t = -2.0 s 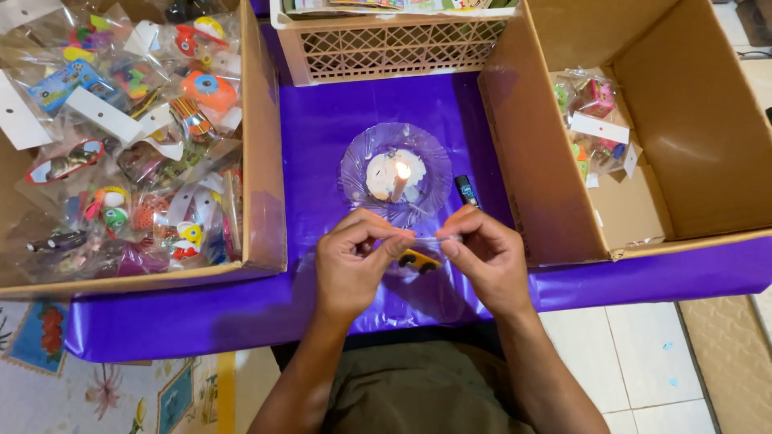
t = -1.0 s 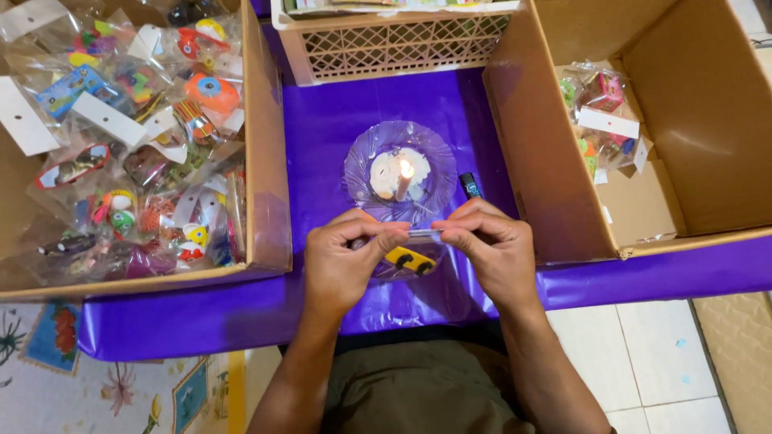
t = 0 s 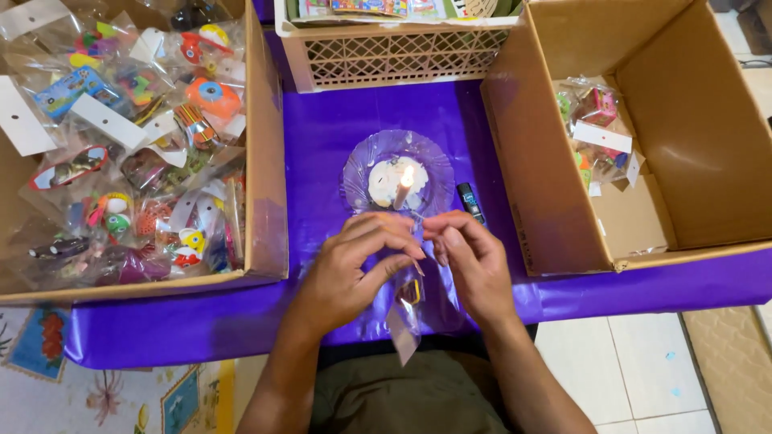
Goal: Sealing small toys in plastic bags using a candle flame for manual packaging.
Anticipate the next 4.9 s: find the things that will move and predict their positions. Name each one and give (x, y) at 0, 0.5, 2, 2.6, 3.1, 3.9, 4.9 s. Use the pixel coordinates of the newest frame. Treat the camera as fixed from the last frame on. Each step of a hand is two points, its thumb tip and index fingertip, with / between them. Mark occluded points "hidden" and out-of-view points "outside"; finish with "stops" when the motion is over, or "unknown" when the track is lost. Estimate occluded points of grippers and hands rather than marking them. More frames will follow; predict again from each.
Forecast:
bagged yellow toy skateboard: (408, 295) (414, 282) (384, 237) (373, 235) (384, 235) (387, 234) (416, 228)
left hand: (416, 259)/(417, 259) (398, 256)/(402, 236) (350, 203)/(352, 205) (337, 197)/(340, 206) (347, 197)/(351, 204) (347, 196)/(350, 203) (382, 188)/(383, 196)
right hand: (449, 229)/(429, 222) (425, 239)/(427, 239) (409, 193)/(408, 197) (399, 192)/(399, 201) (408, 190)/(408, 200) (408, 187)/(407, 197) (445, 184)/(441, 194)

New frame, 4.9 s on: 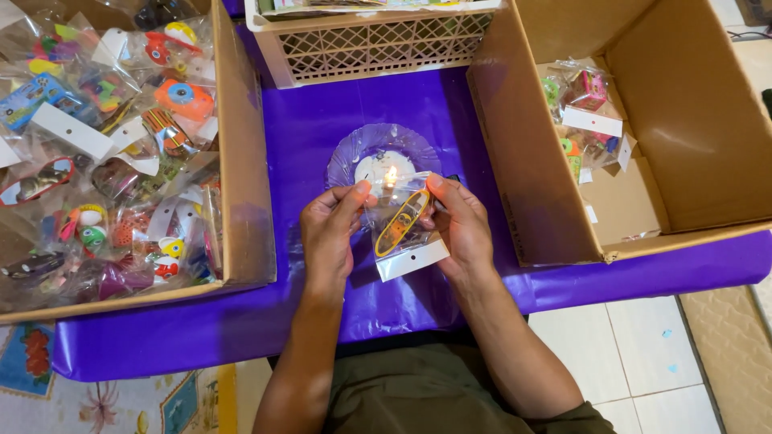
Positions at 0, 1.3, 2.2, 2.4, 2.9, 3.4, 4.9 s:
bagged yellow toy skateboard: (403, 224) (411, 222) (433, 228) (429, 226) (412, 223) (387, 225) (383, 274)
left hand: (366, 185)/(368, 193) (379, 178)/(378, 187) (402, 192)/(396, 191) (397, 192)/(390, 191) (380, 191)/(370, 187) (351, 194)/(343, 192) (381, 248)/(375, 240)
right hand: (430, 178)/(427, 189) (445, 182)/(441, 195) (465, 188)/(464, 196) (462, 187)/(460, 194) (441, 181)/(440, 192) (414, 180)/(415, 192) (397, 259)/(401, 240)

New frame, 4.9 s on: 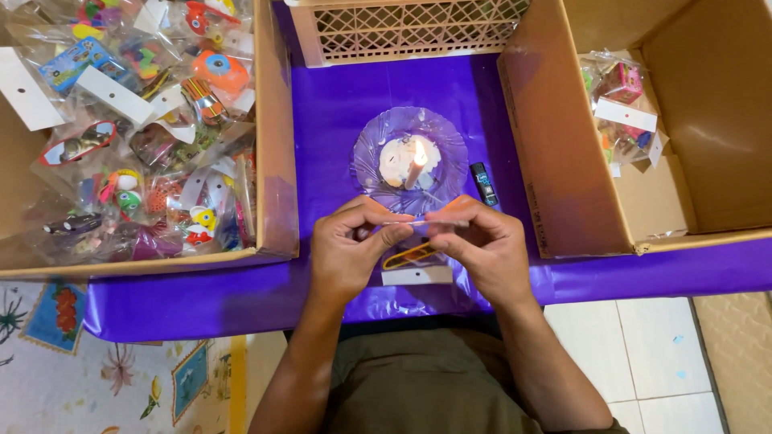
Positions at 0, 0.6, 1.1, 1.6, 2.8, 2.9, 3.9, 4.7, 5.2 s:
bagged yellow toy skateboard: (413, 252) (416, 249) (419, 257) (436, 310) (419, 239) (413, 231) (389, 212) stops
left hand: (412, 226)/(406, 218) (419, 225)/(406, 216) (413, 235)/(407, 236) (441, 275)/(455, 244) (399, 209)/(398, 205) (391, 199)/(395, 191) (361, 174)/(362, 177) (355, 175)/(355, 173) (362, 172)/(362, 171)
right hand: (428, 238)/(432, 220) (451, 242)/(452, 183) (436, 229)/(438, 231) (446, 255)/(437, 258) (443, 200)/(441, 201) (439, 193)/(439, 194) (420, 175)/(423, 181) (416, 173)/(416, 180) (420, 169)/(419, 177)

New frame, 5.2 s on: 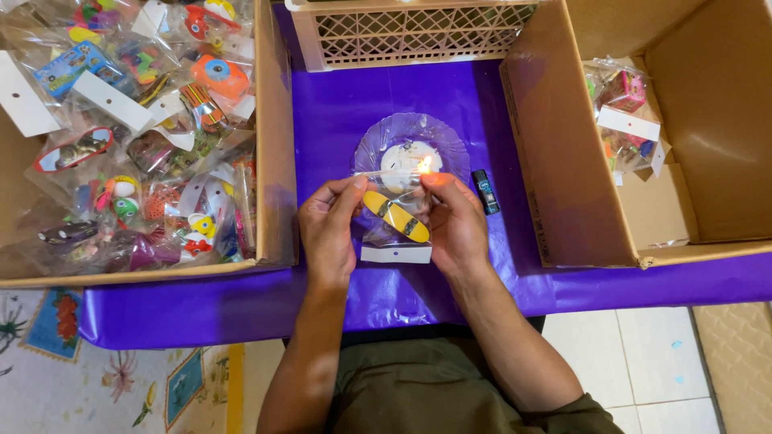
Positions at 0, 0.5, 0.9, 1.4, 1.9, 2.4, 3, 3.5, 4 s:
bagged yellow toy skateboard: (396, 217) (407, 215) (419, 214) (436, 213) (451, 226) (489, 270) (502, 295) (501, 294) (486, 312)
left hand: (365, 180)/(365, 179) (377, 178)/(375, 176) (393, 177)/(388, 172) (414, 171)/(405, 165) (433, 184)/(421, 179) (488, 261)/(480, 231) (497, 276)/(499, 265) (489, 283)/(490, 278) (473, 301)/(470, 290)
right hand: (425, 177)/(424, 186) (438, 178)/(435, 183) (452, 176)/(450, 182) (474, 179)/(471, 183) (493, 200)/(489, 203) (494, 252)/(495, 246) (501, 280)/(503, 271) (493, 282)/(497, 281) (487, 312)/(491, 291)

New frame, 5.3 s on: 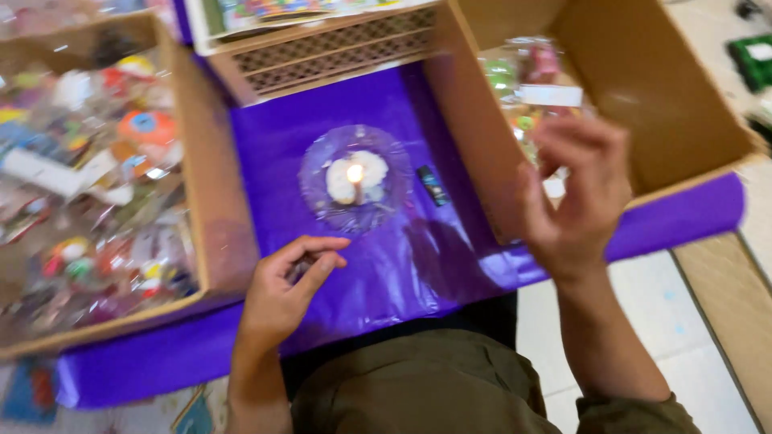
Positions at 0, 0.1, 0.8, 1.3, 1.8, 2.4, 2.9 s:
bagged blue toy box: hidden hidden hidden (43, 134) (111, 206) (237, 337) (354, 325)
left hand: (335, 257)/(344, 244) (326, 258)/(334, 245) (61, 121)/(55, 95) (105, 112)/(81, 96) unknown
right hand: (529, 157)/(536, 141) (448, 202)/(444, 190) (275, 249)/(203, 240) (253, 263)/(187, 244) (164, 287)/(144, 236) (283, 336)/(276, 313) (365, 255)/(365, 251)

